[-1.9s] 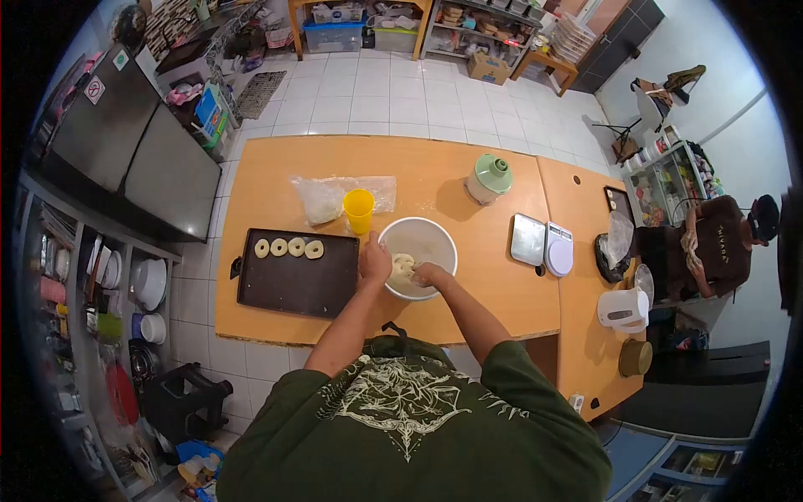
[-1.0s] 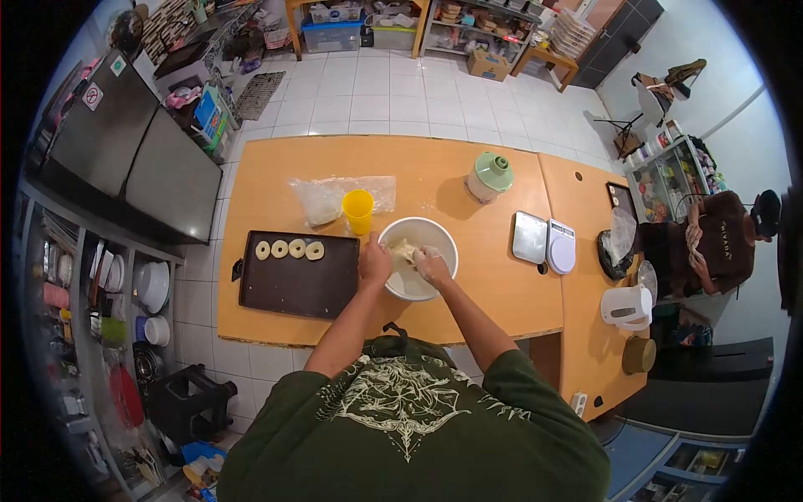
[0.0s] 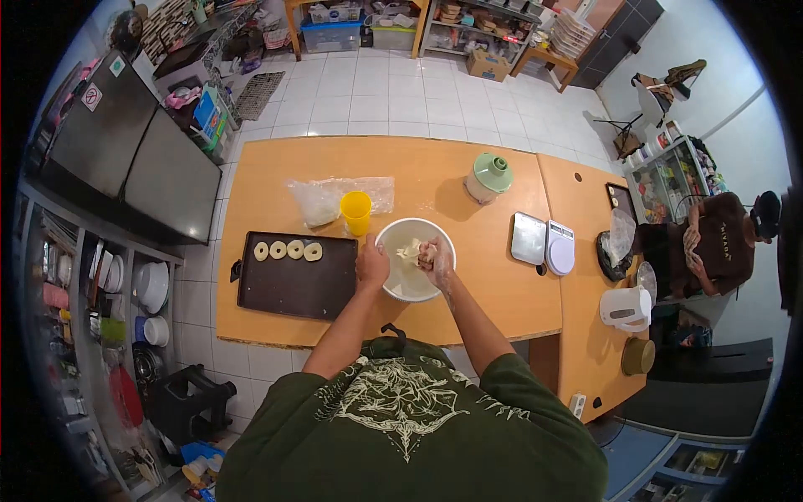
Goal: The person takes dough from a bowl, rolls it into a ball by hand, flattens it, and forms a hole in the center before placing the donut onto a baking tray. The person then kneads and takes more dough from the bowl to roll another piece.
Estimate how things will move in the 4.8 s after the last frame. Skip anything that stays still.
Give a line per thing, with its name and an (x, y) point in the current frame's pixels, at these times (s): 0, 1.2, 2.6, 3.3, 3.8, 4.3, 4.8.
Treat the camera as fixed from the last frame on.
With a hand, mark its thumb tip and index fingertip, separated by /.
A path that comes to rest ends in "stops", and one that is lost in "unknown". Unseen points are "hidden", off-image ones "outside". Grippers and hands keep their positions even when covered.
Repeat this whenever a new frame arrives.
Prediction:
small dough ball: (424, 255) (430, 246) (426, 254) (438, 267) (433, 253) (430, 245) (424, 246)
left hand: (381, 242)/(375, 239) (385, 217)/(374, 215) (395, 214)/(407, 184) (416, 244)/(423, 200) (400, 218)/(415, 182) (393, 199)/(404, 171) (396, 212)/(401, 184)
right hand: (425, 241)/(424, 249) (438, 215)/(427, 215) (445, 221)/(428, 199) (463, 208)/(444, 184) (455, 220)/(439, 192) (460, 217)/(437, 185) (439, 221)/(438, 182)

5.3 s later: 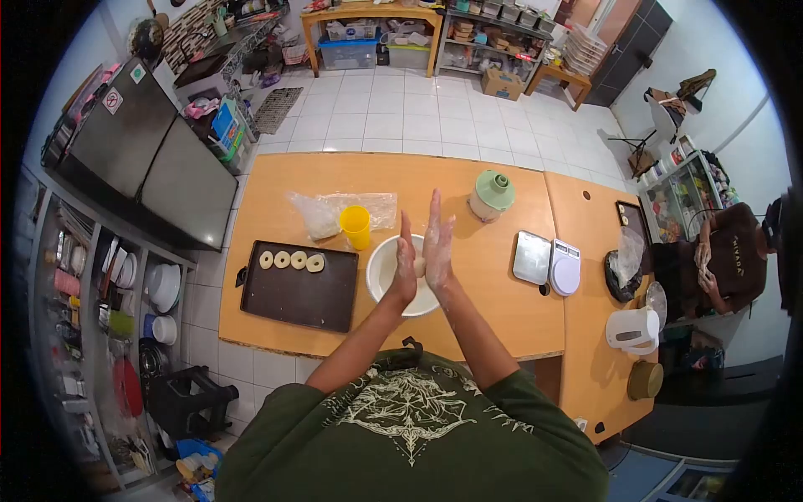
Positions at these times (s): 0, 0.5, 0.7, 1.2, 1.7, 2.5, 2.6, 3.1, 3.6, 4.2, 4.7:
left hand: (392, 238)/(402, 210) (390, 245)/(407, 206) (379, 220)/(393, 192) (383, 216)/(397, 201) (388, 228)/(393, 206) (398, 231)/(416, 204) (410, 242)/(418, 213) (405, 255)/(413, 210) (400, 221)/(420, 193) (388, 231)/(407, 212) (401, 236)/(411, 211)
right hand: (454, 214)/(438, 188) (459, 205)/(445, 179) (443, 227)/(427, 197) (426, 216)/(415, 196) (428, 227)/(421, 210) (449, 219)/(431, 208) (460, 213)/(442, 197) (450, 214)/(432, 195) (449, 219)/(437, 202) (441, 210)/(427, 195) (452, 210)/(434, 199)

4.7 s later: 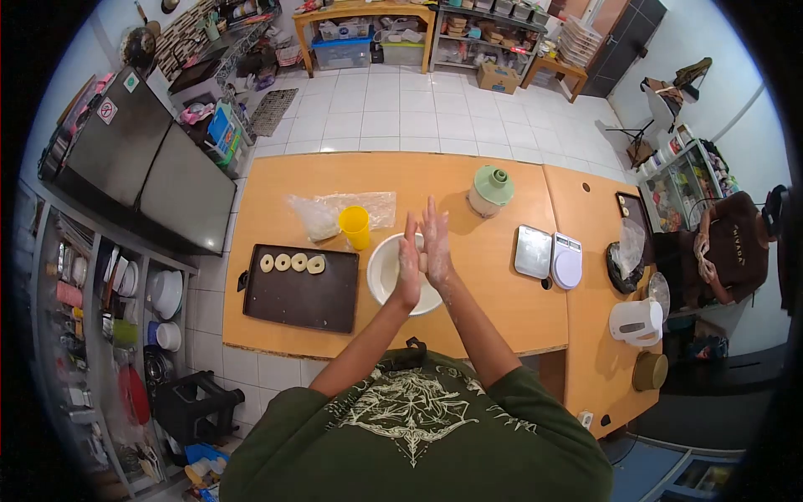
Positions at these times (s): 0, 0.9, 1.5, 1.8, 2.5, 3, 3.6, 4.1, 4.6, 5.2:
small dough ball: (423, 262) (409, 266) (417, 257) (400, 260) (415, 257) (414, 258) (423, 264) (424, 265) (420, 262) (424, 258)
left hand: (400, 236)/(409, 210) (373, 228)/(388, 202) (382, 226)/(402, 203) (356, 212)/(383, 195) (381, 231)/(404, 201) (379, 226)/(397, 198) (400, 244)/(411, 215) (398, 237)/(416, 212) (383, 225)/(410, 206) (401, 235)/(411, 209)
right hand: (451, 208)/(432, 197) (420, 228)/(411, 211) (438, 215)/(425, 197) (420, 238)/(404, 209) (441, 203)/(425, 193) (418, 227)/(423, 197) (457, 210)/(434, 190) (451, 205)/(433, 184) (452, 211)/(448, 189) (462, 207)/(444, 183)

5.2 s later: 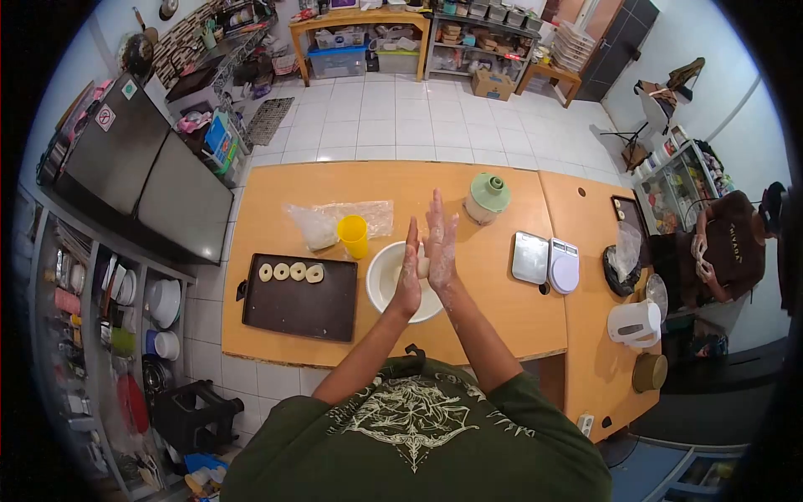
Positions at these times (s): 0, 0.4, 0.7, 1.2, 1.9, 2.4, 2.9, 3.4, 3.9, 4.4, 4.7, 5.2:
small dough ball: (423, 266) (417, 274) (417, 273) (422, 269) (403, 274) (400, 269) (402, 268) (401, 269) (405, 271) (407, 272) (419, 272) (422, 275)
left hand: (400, 243)/(409, 218) (386, 244)/(406, 206) (395, 240)/(406, 215) (401, 242)/(416, 219) (367, 225)/(390, 202) (366, 225)/(386, 201) (362, 225)/(391, 204) (369, 227)/(391, 208) (378, 231)/(391, 216) (387, 239)/(403, 221) (381, 243)/(408, 220) (382, 247)/(412, 213)
right hand: (460, 215)/(442, 192) (440, 235)/(422, 211) (459, 229)/(433, 198) (446, 213)/(424, 200) (417, 235)/(407, 218) (410, 231)/(398, 210) (415, 224)/(403, 206) (418, 230)/(402, 210) (436, 228)/(408, 209) (430, 239)/(415, 212) (442, 235)/(428, 212) (451, 228)/(432, 208)

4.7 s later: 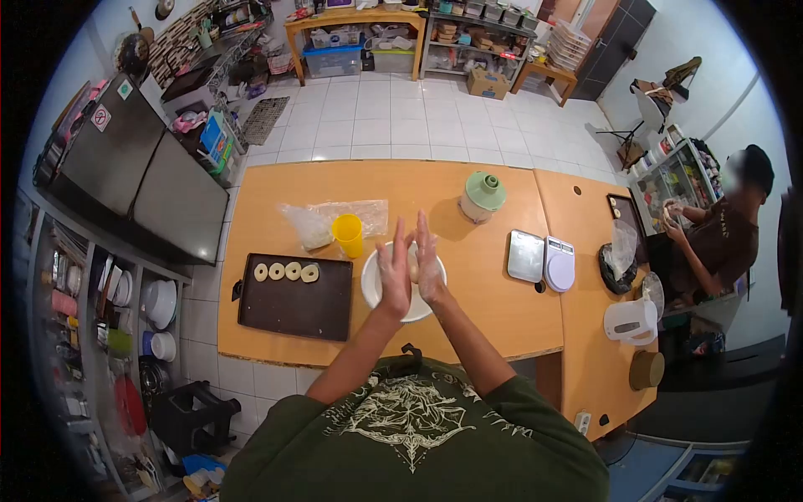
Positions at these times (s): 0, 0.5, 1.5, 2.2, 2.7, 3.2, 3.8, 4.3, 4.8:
small dough ball: (414, 271) (417, 274) (403, 269) (404, 268) (397, 268) (402, 276) (401, 267) stops
left hand: (376, 242)/(402, 218) (376, 245)/(407, 212) (371, 223)/(386, 200) (368, 233)/(393, 202) (360, 221)/(380, 197) (369, 224)/(387, 206) (368, 233)/(382, 201) (361, 227)/(383, 201) (356, 231)/(396, 215)
right hand: (437, 233)/(423, 211) (445, 226)/(426, 206) (422, 240)/(411, 214) (416, 235)/(415, 215) (404, 247)/(402, 217) (411, 250)/(407, 219) (414, 239)/(405, 221) (422, 240)/(397, 216) (428, 236)/(400, 207)

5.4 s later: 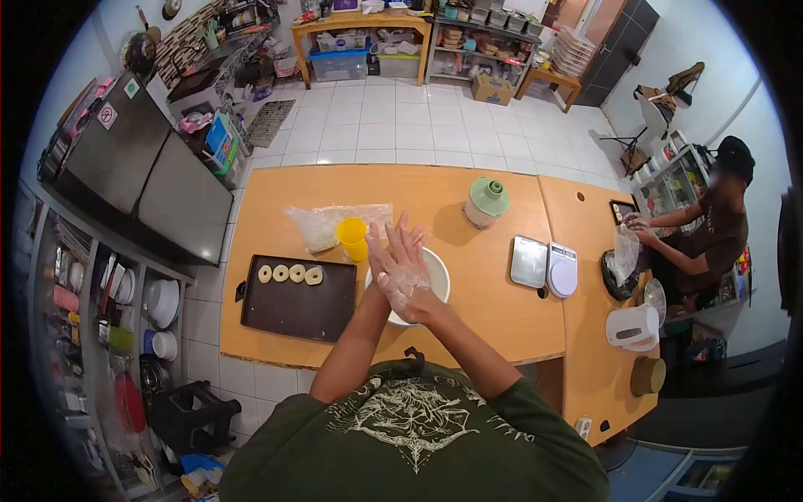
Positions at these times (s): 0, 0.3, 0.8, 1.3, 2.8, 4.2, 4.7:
left hand: (369, 225)/(403, 213) (383, 237)/(424, 220) (374, 229)/(424, 211) (367, 227)/(418, 212) (379, 239)/(427, 229) (373, 235)/(420, 216) (375, 234)/(411, 215)
right hand: (389, 252)/(393, 221) (395, 229)/(406, 193) (390, 227)/(402, 190) (423, 212)/(429, 180) (431, 222)/(425, 196) (403, 237)/(401, 211) (395, 255)/(409, 228)

